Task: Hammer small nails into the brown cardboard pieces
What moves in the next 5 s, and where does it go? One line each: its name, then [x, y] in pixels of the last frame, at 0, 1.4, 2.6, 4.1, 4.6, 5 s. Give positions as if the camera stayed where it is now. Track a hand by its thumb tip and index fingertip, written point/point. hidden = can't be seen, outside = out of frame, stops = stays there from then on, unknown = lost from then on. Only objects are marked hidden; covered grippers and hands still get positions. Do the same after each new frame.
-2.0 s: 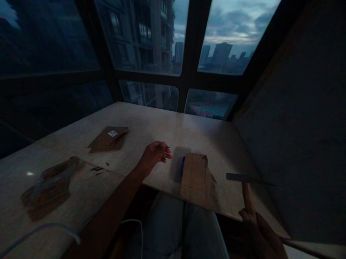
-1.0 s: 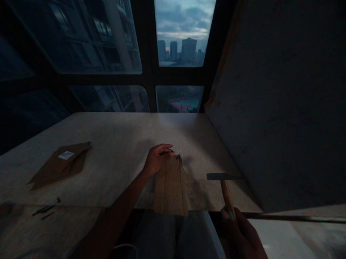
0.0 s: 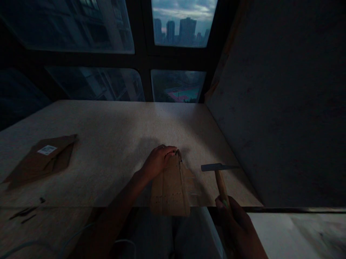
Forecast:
wooden-handled hammer: [222, 188] [193, 152] [195, 156] hidden hidden hidden
small dark nail: hidden hidden hidden [23, 221] [36, 206] [95, 182]
left hand: [173, 153]/[179, 151] [174, 156]/[176, 147] [173, 157]/[174, 145] [27, 225]/[39, 217] [34, 205]/[43, 206] [86, 176]/[98, 181]
right hand: [218, 201]/[215, 204] [195, 165]/[197, 172] [198, 168]/[201, 177] unknown

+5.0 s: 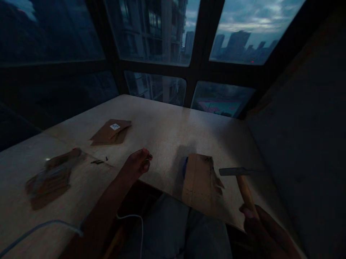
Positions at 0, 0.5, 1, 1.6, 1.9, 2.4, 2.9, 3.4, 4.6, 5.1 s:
wooden-handled hammer: hidden [249, 193] [246, 189] [244, 187] [242, 175] [224, 162] [224, 161] [239, 163] [226, 173] [227, 173]
small dark nail: [149, 156] [197, 151] [204, 152] [204, 155] [204, 157] [203, 156] [203, 156] [205, 158] stops
left hand: [148, 149]/[148, 157] [200, 150]/[197, 152] [203, 154]/[206, 149] [201, 157]/[204, 151] [201, 158]/[204, 152] [201, 159]/[204, 150] [201, 160]/[205, 150] [204, 162]/[209, 152] [209, 161]/[211, 161] [206, 160]/[209, 160]

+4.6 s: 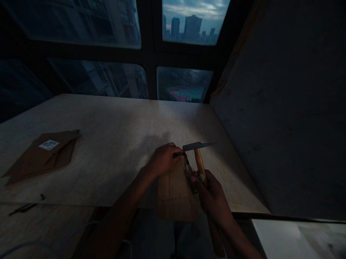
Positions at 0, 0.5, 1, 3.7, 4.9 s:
wooden-handled hammer: [201, 165] [201, 166] [205, 167] hidden [241, 192]
small dark nail: hidden hidden hidden [30, 200] [172, 154]
left hand: [182, 157]/[184, 156] [179, 157]/[183, 155] [171, 158]/[179, 153] [34, 195]/[39, 194] [171, 153]/[172, 154]

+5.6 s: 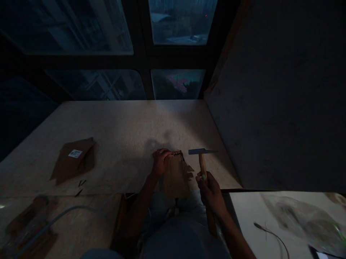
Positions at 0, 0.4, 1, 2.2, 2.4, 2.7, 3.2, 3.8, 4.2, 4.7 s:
wooden-handled hammer: [203, 168] [191, 165] [187, 161] [197, 166] [196, 166] [194, 168] [194, 168] [195, 168] [201, 169] [203, 168]
left hand: [170, 154]/[173, 155] [170, 155]/[174, 155] [171, 155]/[174, 156] [177, 156]/[178, 154] [177, 156]/[178, 155] [175, 156]/[176, 155] [177, 156]/[179, 153] [178, 156]/[180, 150] [144, 157]/[142, 153] [81, 198]/[75, 193]
right hand: [198, 176]/[198, 178] [188, 173]/[187, 173] [186, 171]/[184, 170] [189, 172]/[191, 171] [187, 173]/[190, 172] [187, 175]/[189, 173] [187, 174]/[189, 172] [188, 173]/[189, 172] [193, 176]/[195, 176] [191, 180]/[197, 177]

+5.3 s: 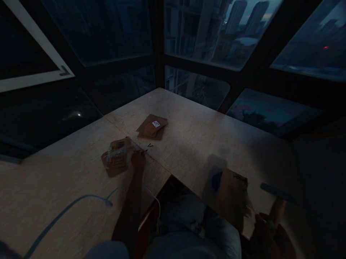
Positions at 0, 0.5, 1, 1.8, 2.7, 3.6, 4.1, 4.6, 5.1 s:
wooden-handled hammer: [276, 213] [279, 209] [296, 244] [296, 231] [281, 218] [260, 192] [250, 189] [256, 190] [265, 198]
small dark nail: [144, 152] [151, 145] [210, 167] [232, 169] [231, 171] [230, 171] [230, 171] [230, 173] [232, 173]
left hand: [144, 153]/[146, 153] [158, 148]/[159, 147] [213, 170]/[211, 165] [234, 170]/[231, 170] [229, 170]/[229, 171] [227, 171]/[231, 174] [228, 172]/[231, 175] [227, 172]/[231, 175] [231, 176]/[233, 171]
right hand: [256, 214]/[257, 218] [260, 209]/[259, 212] [281, 244]/[272, 241] [284, 229]/[275, 230] [270, 217]/[266, 219] [262, 202]/[249, 197] [253, 199]/[245, 199] [257, 198]/[248, 198] [264, 203]/[253, 203]

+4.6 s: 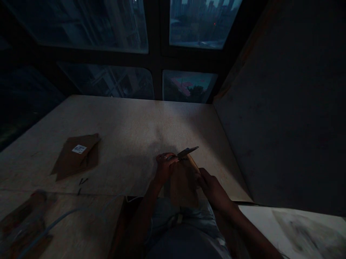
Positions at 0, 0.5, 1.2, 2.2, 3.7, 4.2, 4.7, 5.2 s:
wooden-handled hammer: [195, 166] [202, 168] [201, 169] [203, 170] [201, 170] [201, 171] [207, 170] [218, 173]
left hand: [175, 160]/[179, 160] [179, 162]/[179, 156] [179, 159]/[180, 158] [177, 160]/[177, 156] [184, 158]/[185, 157] [182, 159]/[184, 157] [167, 161]/[165, 152] [95, 185]/[88, 181]
right hand: [196, 174]/[193, 177] [201, 174]/[197, 177] [200, 175]/[196, 180] [199, 177]/[197, 178] [192, 178]/[195, 177] [192, 178]/[196, 179] [199, 177]/[200, 177] [209, 181]/[211, 182]

